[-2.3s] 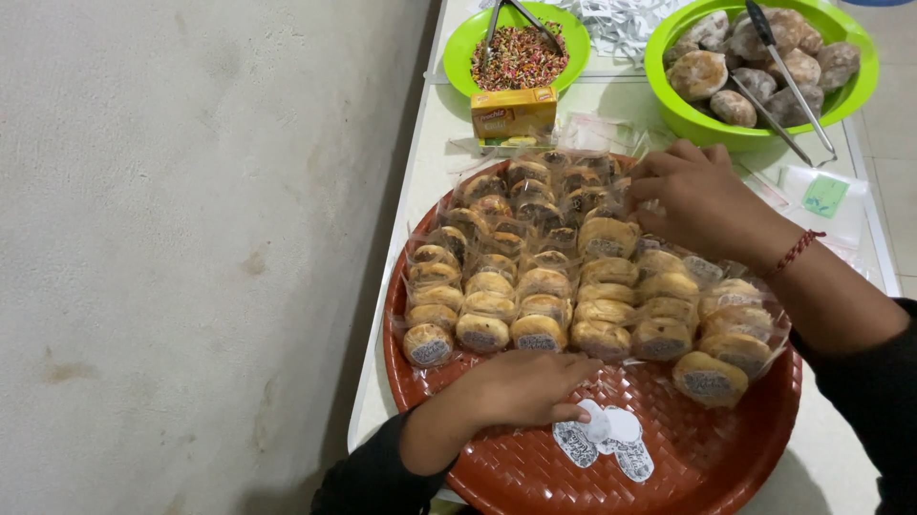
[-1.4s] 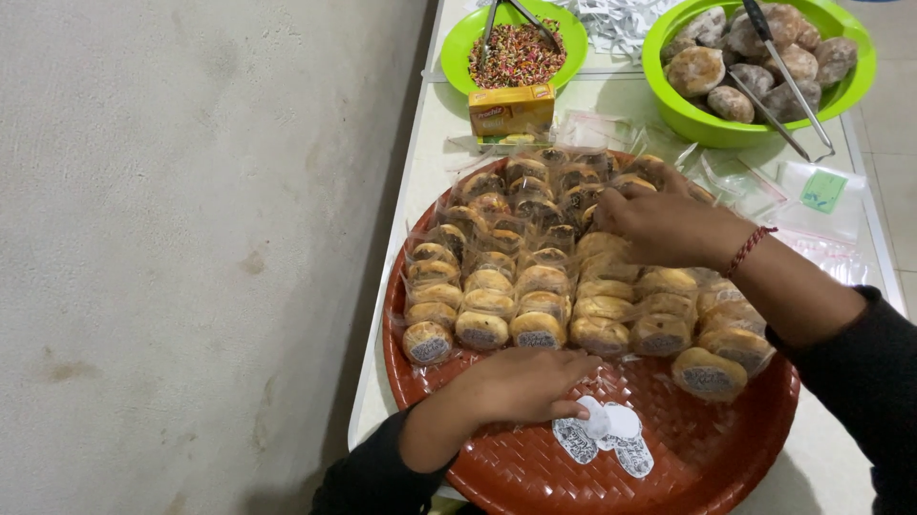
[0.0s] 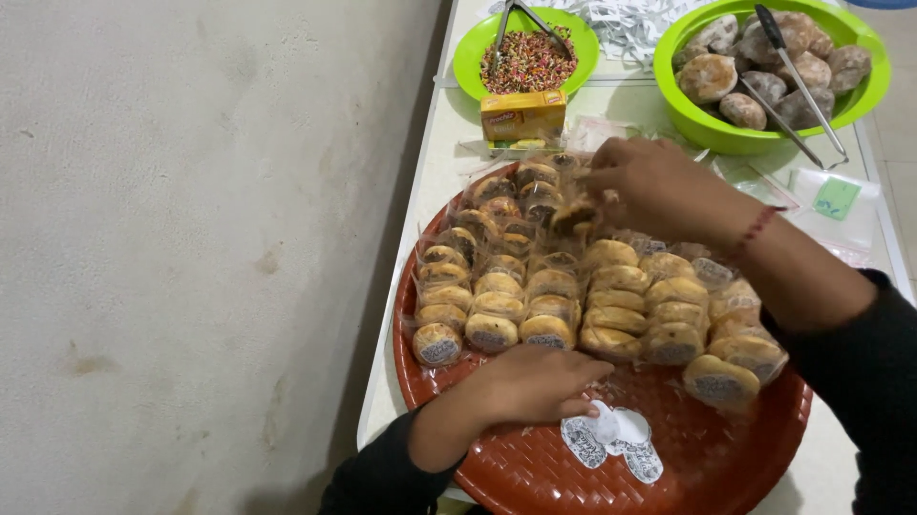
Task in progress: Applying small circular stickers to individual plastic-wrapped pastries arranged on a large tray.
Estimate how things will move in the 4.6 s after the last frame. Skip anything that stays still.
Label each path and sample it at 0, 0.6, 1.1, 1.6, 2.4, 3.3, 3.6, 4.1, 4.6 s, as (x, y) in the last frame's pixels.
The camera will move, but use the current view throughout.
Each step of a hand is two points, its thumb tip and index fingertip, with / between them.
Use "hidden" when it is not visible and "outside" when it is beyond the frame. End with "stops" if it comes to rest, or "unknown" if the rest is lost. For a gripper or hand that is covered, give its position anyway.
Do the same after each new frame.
plastic-wrapped chocolate-topped doughnut: (573, 217) (603, 357) (592, 338) (592, 347) (584, 360) stops
small round black-and-white sticker: hidden hidden hidden hidden (648, 342) (649, 342) (654, 348) (645, 351) (628, 359)
left hand: (594, 411)/(607, 372) (611, 388)/(608, 297) (601, 365)/(592, 286) (589, 367)/(588, 289) (581, 384)/(597, 324) (582, 366)/(590, 305) (579, 370)/(590, 306) (581, 365)/(589, 301) (579, 371)/(589, 314)
right hand: (598, 215)/(598, 210) (644, 356)/(639, 336) (612, 438)/(587, 401) (610, 428)/(590, 400) (659, 336)/(641, 309) (672, 334)/(658, 320) (663, 336)/(658, 326) (659, 352)/(669, 347) (650, 361)/(647, 357)

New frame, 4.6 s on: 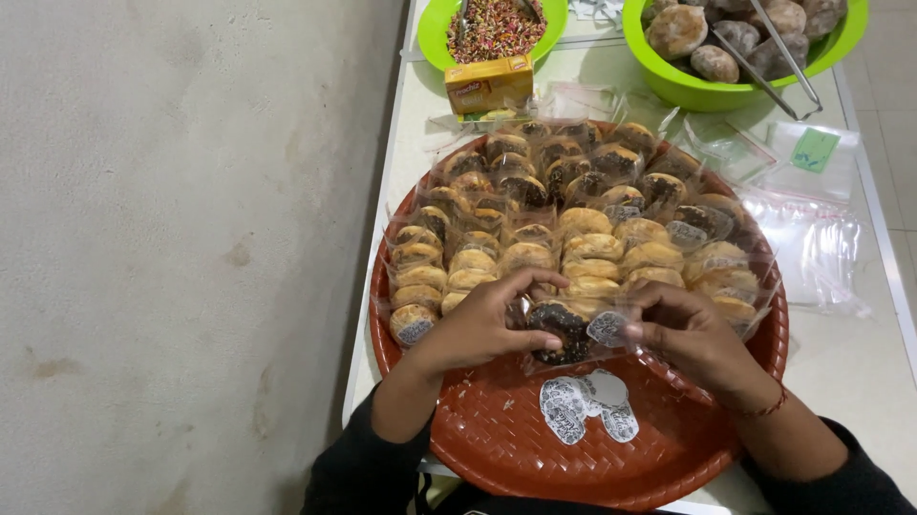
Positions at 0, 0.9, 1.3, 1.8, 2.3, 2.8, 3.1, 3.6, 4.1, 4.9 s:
plastic-wrapped chocolate-topped doughnut: (557, 330) (556, 328) (555, 327) (558, 328) (560, 329) (561, 326) (568, 326) (577, 338) (691, 270) (549, 178)
small round black-and-white sticker: (609, 329) (580, 331) (576, 324) (568, 331) (564, 336) (561, 340) (568, 344) hidden hidden hidden
left hand: (555, 345)/(565, 287) (559, 341)/(565, 283) (558, 338)/(564, 282) (564, 344)/(567, 275) (563, 341)/(566, 274) (562, 348)/(567, 279) (561, 355)/(574, 285) (564, 359)/(590, 303) (569, 376)/(554, 351) (552, 414)/(568, 352)
right hand: (631, 330)/(628, 326) (627, 332)/(608, 326) (662, 316)/(610, 328) (651, 317)/(599, 326) (642, 330)/(596, 340) (624, 344)/(598, 324) (598, 376)/(611, 292) (597, 355)/(586, 318) (698, 294)/(717, 257) (577, 182)/(563, 159)

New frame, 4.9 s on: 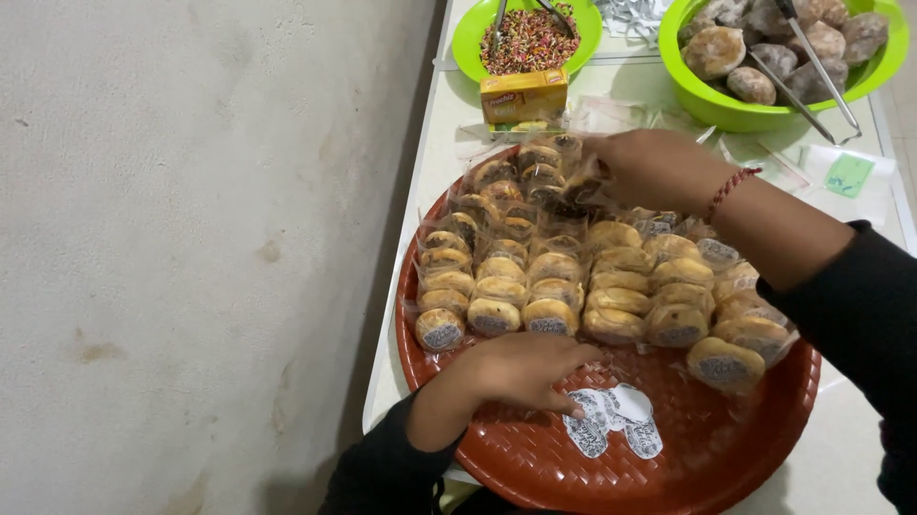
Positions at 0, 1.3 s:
left hand: (581, 419)/(596, 359) (584, 408)/(603, 338)
right hand: (612, 193)/(597, 169) (602, 230)/(618, 229)

